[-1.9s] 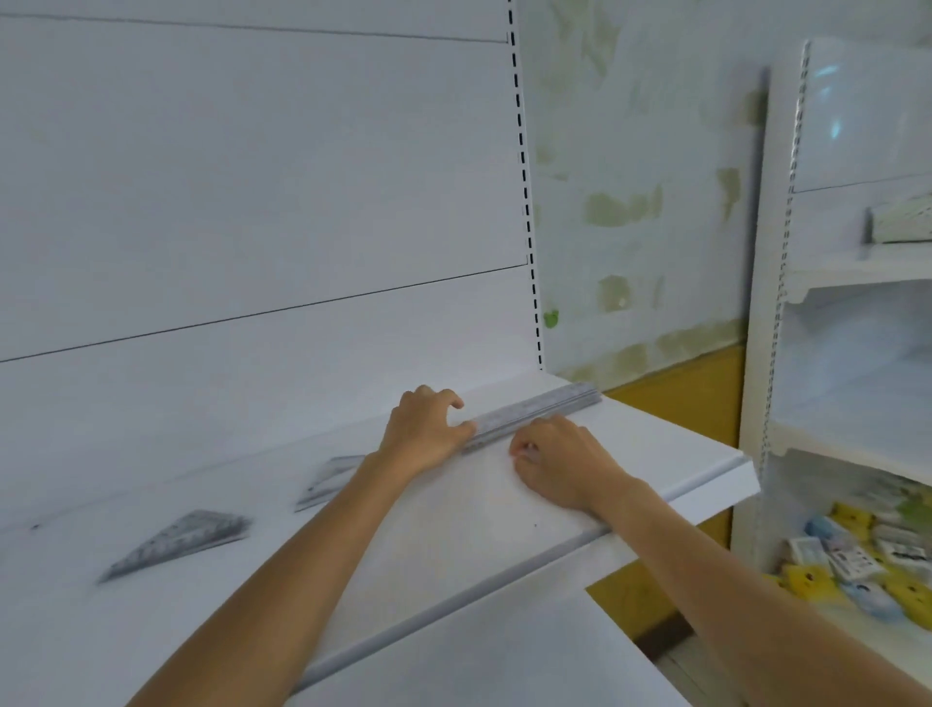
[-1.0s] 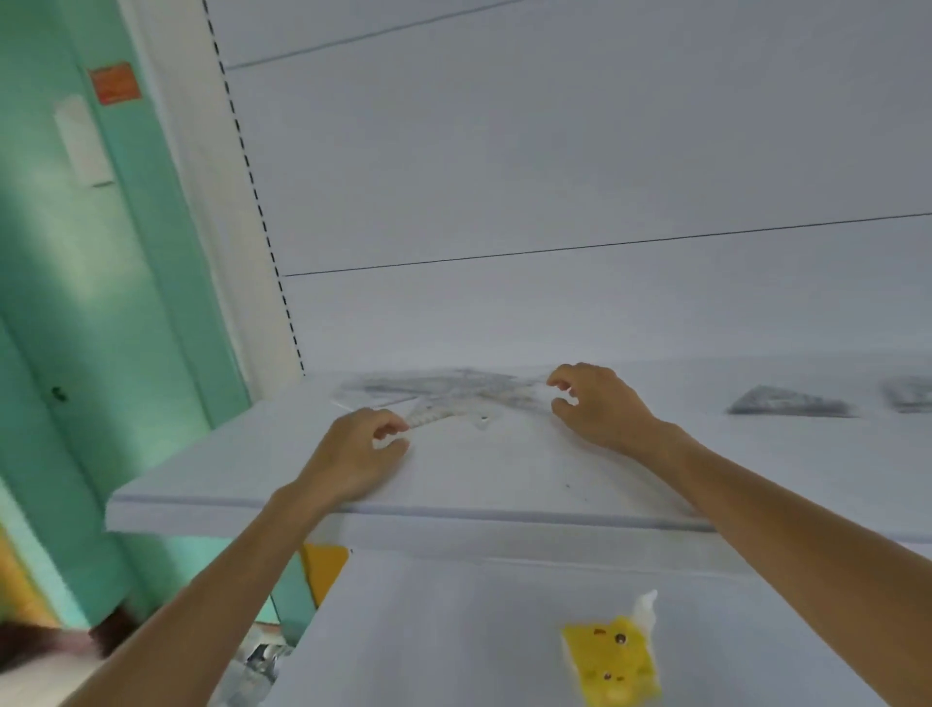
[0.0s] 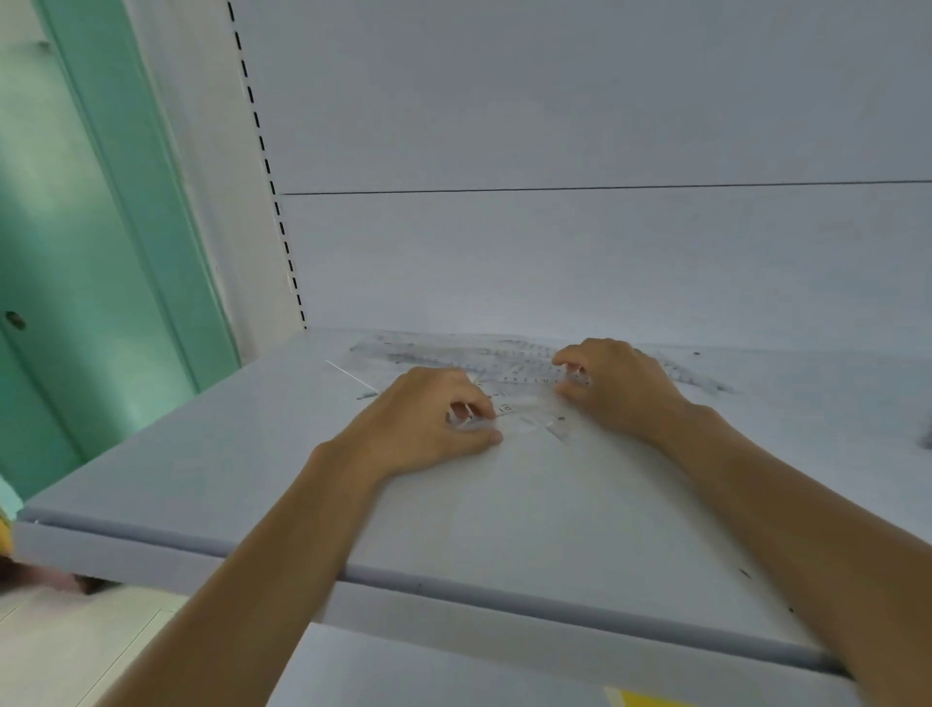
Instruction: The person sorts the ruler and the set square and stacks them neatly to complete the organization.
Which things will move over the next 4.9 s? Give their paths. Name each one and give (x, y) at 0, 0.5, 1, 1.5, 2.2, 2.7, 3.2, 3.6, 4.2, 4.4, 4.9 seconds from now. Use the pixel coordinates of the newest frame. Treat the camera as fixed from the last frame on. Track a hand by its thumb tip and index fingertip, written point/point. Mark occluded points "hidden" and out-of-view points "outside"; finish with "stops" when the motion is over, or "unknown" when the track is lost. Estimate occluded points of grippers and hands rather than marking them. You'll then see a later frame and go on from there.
clear plastic set square: (536, 373) (539, 356) (538, 342) (624, 339) outside outside outside outside stops
clear straight ruler: (473, 420) (498, 413) (514, 398) (519, 393) outside outside outside outside outside outside outside
left hand: (503, 434)/(499, 418) (512, 428)/(502, 405) (473, 387)/(484, 381) (463, 373)/(485, 342) outside outside outside outside outside outside outside
right hand: (559, 370)/(549, 352) (580, 354)/(561, 354) (573, 338)/(558, 339) (653, 335)/(659, 367) outside outside outside outside outside outside outside

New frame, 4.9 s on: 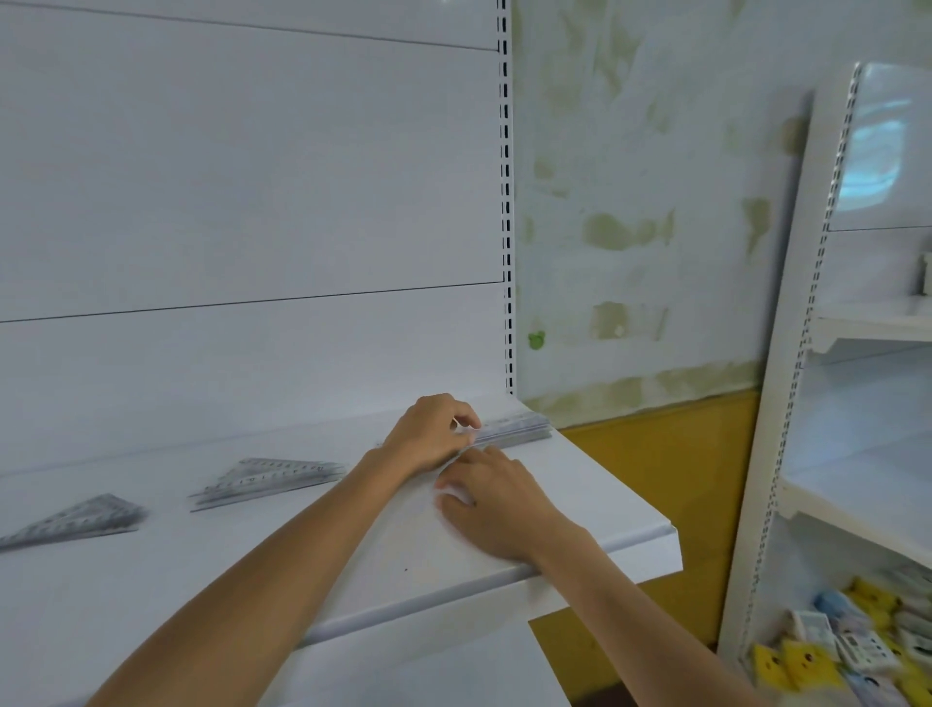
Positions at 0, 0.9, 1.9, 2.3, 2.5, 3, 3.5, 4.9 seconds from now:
clear straight ruler: (495, 424) (436, 448) hidden hidden hidden hidden hidden hidden
clear straight ruler: hidden hidden hidden outside outside outside outside (228, 547)
left hand: (471, 435)/(479, 426) (11, 539)/(35, 521) outside outside outside outside outside outside/(34, 554)
right hand: (441, 486)/(435, 477) (181, 485)/(182, 462) outside outside outside outside outside (229, 585)/(293, 542)

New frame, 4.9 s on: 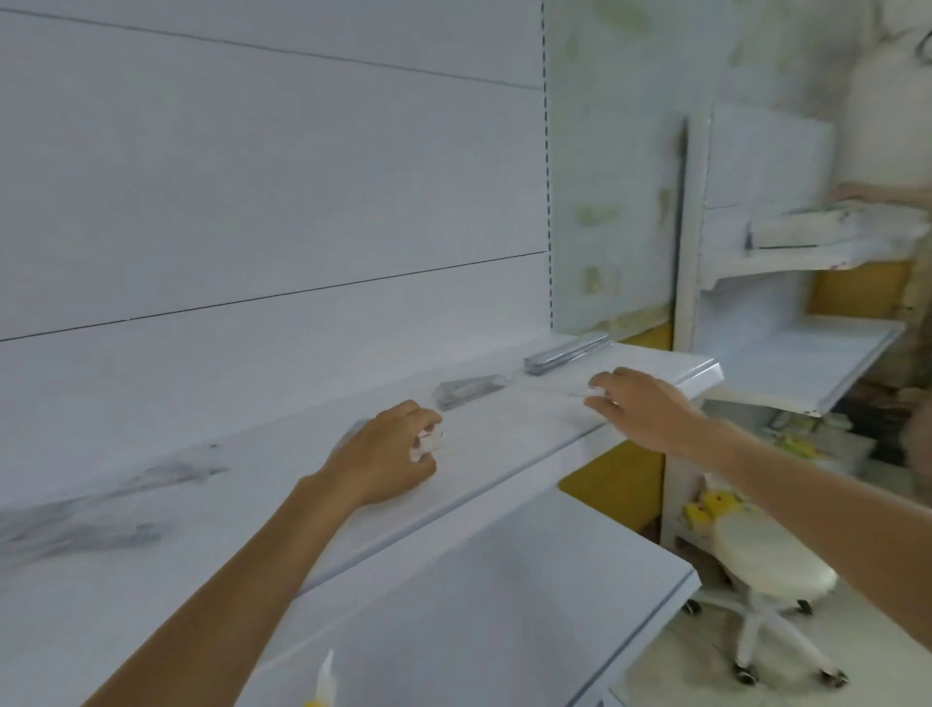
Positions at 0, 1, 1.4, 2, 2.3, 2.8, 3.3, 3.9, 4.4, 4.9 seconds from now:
clear straight ruler: (437, 434) (537, 330) (511, 326) (543, 331) (559, 316) (588, 331) (585, 342) (585, 342) hidden hidden
clear straight ruler: (553, 388) (591, 324) (545, 320) (558, 351) (572, 348) (572, 348) hidden hidden hidden hidden
left hand: (433, 448)/(447, 412) (529, 346)/(530, 326) (495, 345)/(493, 331) (535, 353)/(525, 342) (552, 333)/(540, 322) (581, 337)/(577, 329) (572, 335)/(567, 329) (418, 447)/(412, 434) outside outside
right hand: (585, 392)/(586, 379) (623, 326)/(616, 317) (575, 321)/(563, 311) (584, 339)/(569, 337) (612, 361)/(599, 365) (614, 359)/(596, 358) (616, 357)/(600, 358) (486, 384)/(462, 372) (189, 533)/(151, 513) (87, 486)/(67, 470)

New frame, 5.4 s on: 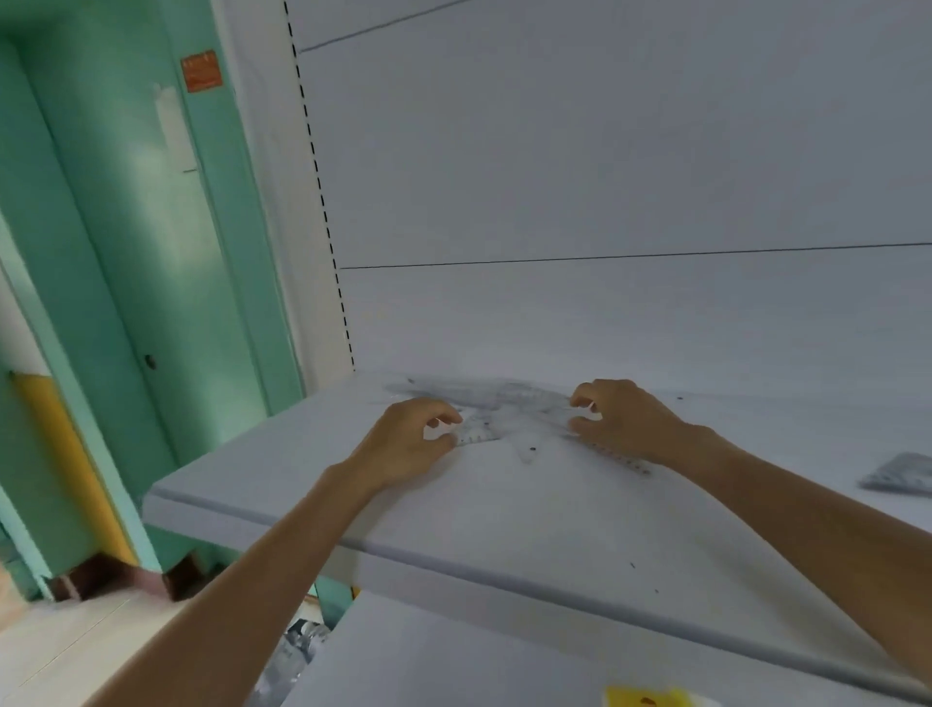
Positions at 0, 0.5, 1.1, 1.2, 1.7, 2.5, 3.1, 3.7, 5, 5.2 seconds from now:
clear plastic set square: (472, 431) (486, 455) (477, 468) (477, 468) (450, 529) (669, 524) outside outside outside outside
clear plastic set square: hidden (551, 415) (546, 417) (547, 416) (536, 425) (821, 496) outside outside outside outside
left hand: (455, 433)/(461, 421) (481, 459)/(487, 436) (494, 474)/(487, 442) (493, 475)/(486, 445) (445, 580)/(424, 501) (675, 554)/(655, 510) outside/(931, 447) outside/(924, 427) outside outside/(914, 433)
right hand: (569, 414)/(570, 400) (562, 418)/(560, 417) (591, 434)/(556, 414) (588, 429)/(555, 408) (555, 411)/(566, 424) (812, 492)/(797, 475) outside outside outside outside

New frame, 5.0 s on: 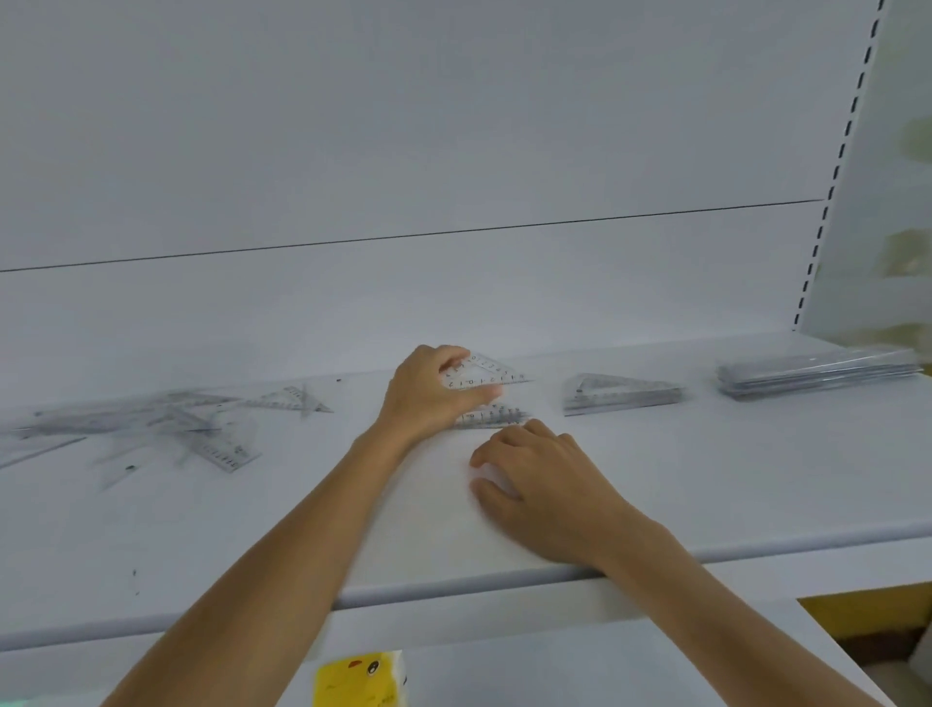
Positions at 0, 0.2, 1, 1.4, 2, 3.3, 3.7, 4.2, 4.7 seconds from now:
clear plastic set square: (478, 373) (476, 399) (471, 405) (469, 408) (469, 408) (469, 408) hidden hidden hidden
clear plastic set square: (36, 449) (36, 449) (36, 449) (46, 450) (61, 452) (73, 445) (277, 407) (444, 401) (481, 393)
clear plastic set square: hidden hidden hidden hidden (159, 422) (116, 390) (374, 370) (593, 349) (602, 384)
left hand: (501, 390)/(472, 353) (497, 406)/(465, 379) (347, 411)/(354, 409) (24, 468)/(47, 457) (30, 451)/(29, 444) (44, 472)/(59, 415) (267, 427)/(271, 384) (476, 426)/(447, 373) (502, 414)/(468, 368)
right hand: (470, 465)/(462, 447) (470, 463)/(463, 448) (381, 429)/(384, 412) (194, 405)/(199, 397) (161, 425)/(185, 405) (135, 395)/(148, 375) (383, 375)/(393, 361) (609, 354)/(607, 345) (621, 380)/(607, 372)

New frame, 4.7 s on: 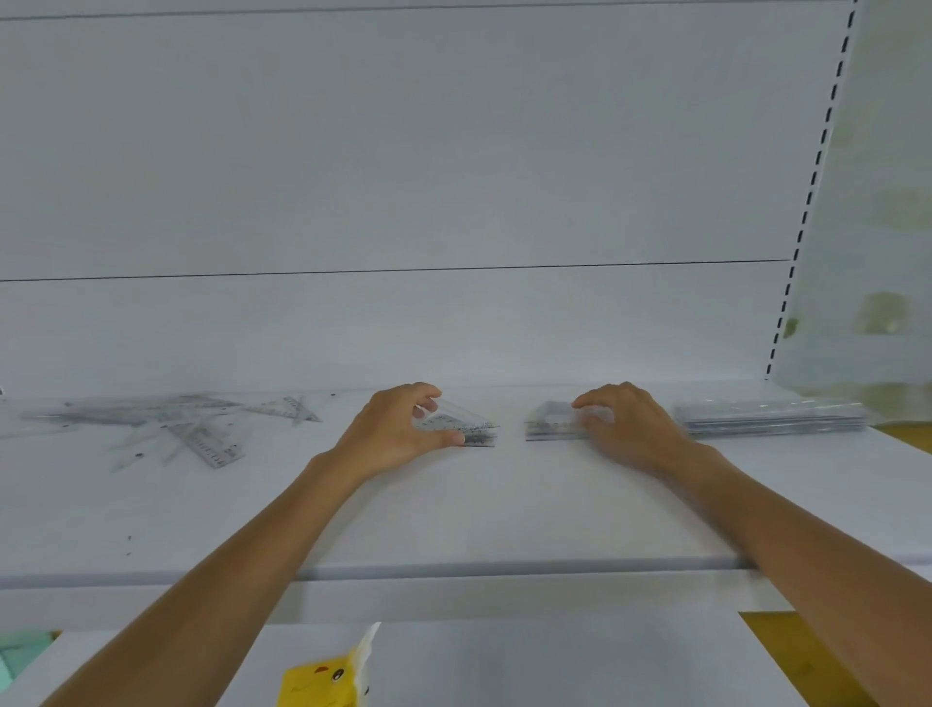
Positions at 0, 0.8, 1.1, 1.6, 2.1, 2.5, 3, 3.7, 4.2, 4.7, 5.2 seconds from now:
clear plastic set square: (451, 414) (432, 395) (432, 391) (449, 427) stops
clear straight ruler: (204, 442) (204, 442) (204, 442) (204, 442) (204, 442) (204, 442) (204, 442) (133, 420) (177, 402) (195, 394) (290, 387)
clear plastic measuring piece: hidden hidden hidden hidden hidden hidden hidden (98, 431) (88, 420) (77, 413) (172, 412)
left hand: (465, 432)/(442, 390) (438, 405)/(423, 381) (440, 401)/(423, 373) (449, 427)/(455, 406) (430, 411)/(427, 388) (207, 445)/(215, 428) (121, 453)/(124, 436) (94, 445)/(104, 430) (51, 441)/(89, 420) (34, 420)/(85, 376) (169, 445)/(179, 392)
right hand: (582, 411)/(572, 404) (476, 480)/(452, 469) (475, 483)/(451, 471) (473, 481)/(453, 470) (469, 476)/(456, 473) (299, 442)/(300, 435) (178, 434)/(221, 421) (183, 423)/(200, 433) (210, 408)/(222, 396) (214, 408)/(242, 391) (303, 393)/(321, 382)

